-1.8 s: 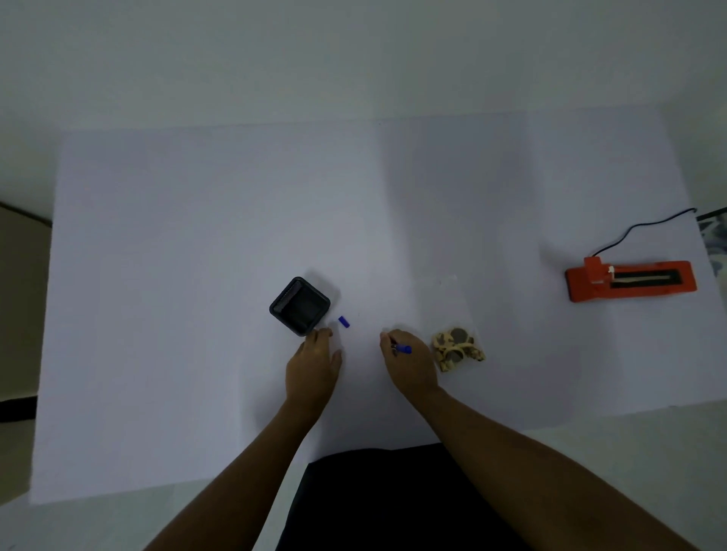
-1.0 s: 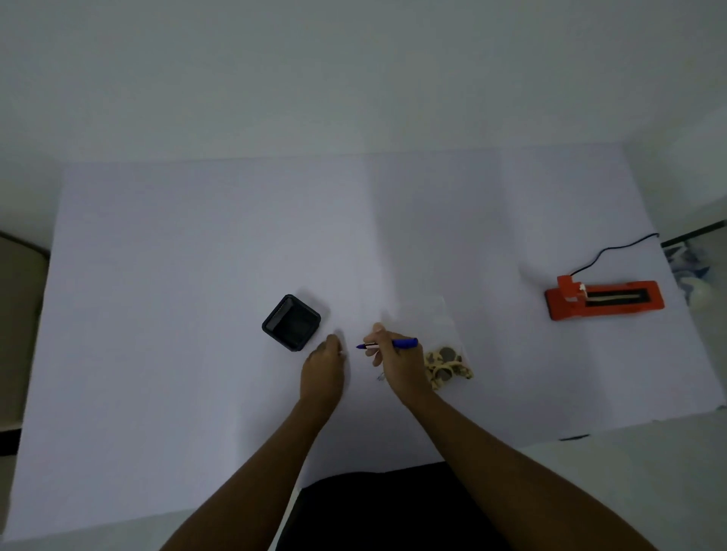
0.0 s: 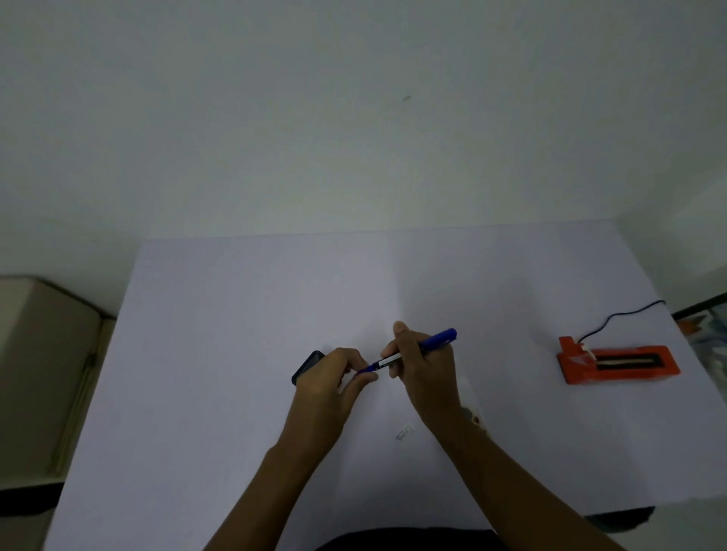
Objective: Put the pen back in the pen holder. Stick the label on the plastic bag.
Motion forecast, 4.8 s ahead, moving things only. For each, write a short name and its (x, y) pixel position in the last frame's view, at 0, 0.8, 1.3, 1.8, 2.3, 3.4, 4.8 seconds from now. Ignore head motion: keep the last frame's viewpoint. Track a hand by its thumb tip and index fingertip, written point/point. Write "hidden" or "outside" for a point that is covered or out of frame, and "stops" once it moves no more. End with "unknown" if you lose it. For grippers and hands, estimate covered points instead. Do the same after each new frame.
blue and white pen: (410, 351) (405, 327) (304, 369) (310, 368) (312, 310) (306, 316) (306, 316)
small blue pen cap: (363, 370) (354, 347) hidden hidden hidden hidden hidden
black mesh pen holder: (309, 367) (309, 367) (309, 367) (314, 358) (312, 303) (312, 310) (312, 310)
small white label: (402, 433) (402, 433) (402, 433) (402, 433) (402, 433) hidden (355, 399)
left hand: (374, 378)/(365, 366) (349, 330)/(359, 355) (288, 358)/(275, 369) (301, 359)/(294, 372) (303, 304)/(295, 314) (405, 434)/(417, 418) (337, 395)/(340, 394)
right hand: (398, 327)/(383, 355) (385, 302)/(366, 332) (355, 367)/(351, 371) (338, 372)/(333, 370) (333, 314)/(328, 309) (434, 434)/(426, 428) (371, 401)/(367, 397)

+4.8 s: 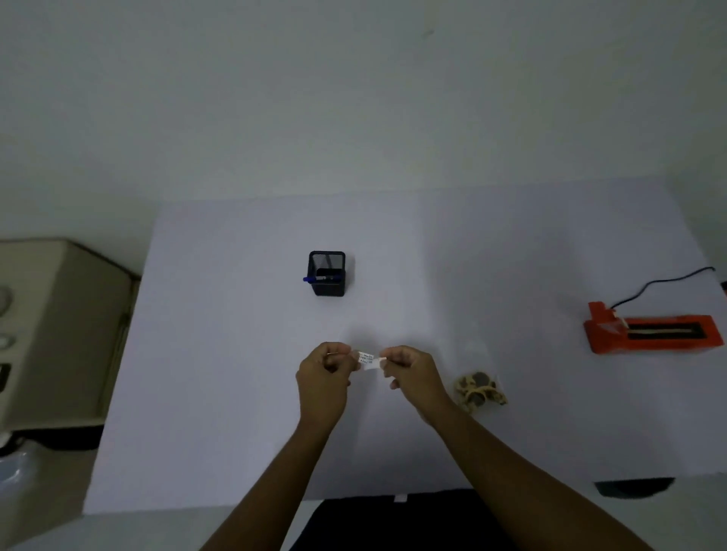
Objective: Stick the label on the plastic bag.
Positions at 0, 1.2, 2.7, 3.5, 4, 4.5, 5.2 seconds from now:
small white label: (368, 360) (447, 369) (467, 357) (465, 368) (474, 367) (464, 369) (466, 364)
white label backing strip: (374, 364) (371, 392) stops
left hand: (349, 356)/(352, 355) (437, 366)/(437, 364) (460, 360)/(460, 363) (458, 360)/(449, 362) (478, 351)/(450, 361) (463, 359)/(446, 362) (461, 384)/(450, 397)
right hand: (384, 363)/(381, 359) (459, 369)/(460, 376) (479, 363)/(487, 364) (470, 358)/(485, 362) (481, 357)/(488, 360) (467, 355)/(486, 356) (496, 383)/(499, 391)

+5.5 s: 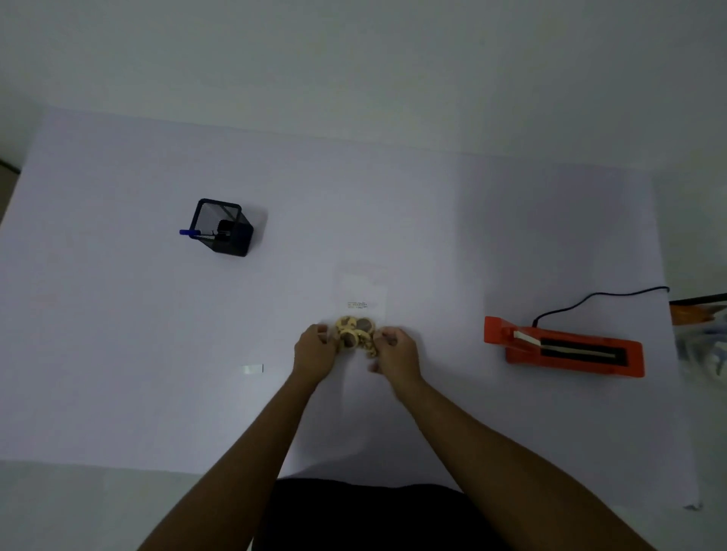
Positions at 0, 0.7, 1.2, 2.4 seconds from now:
small white label: (359, 304) (356, 263) stops
clear plastic bag of dried slices: (357, 325) (356, 282) stops
orange heat sealer: (570, 351) (570, 351) (570, 351) (569, 292)
left hand: (333, 340)/(328, 331) (339, 307)/(332, 295) (462, 325)/(464, 326) (576, 286)/(531, 291)
right hand: (378, 335)/(376, 336) (391, 329)/(385, 326) (527, 397)/(525, 389) (611, 335)/(625, 308)

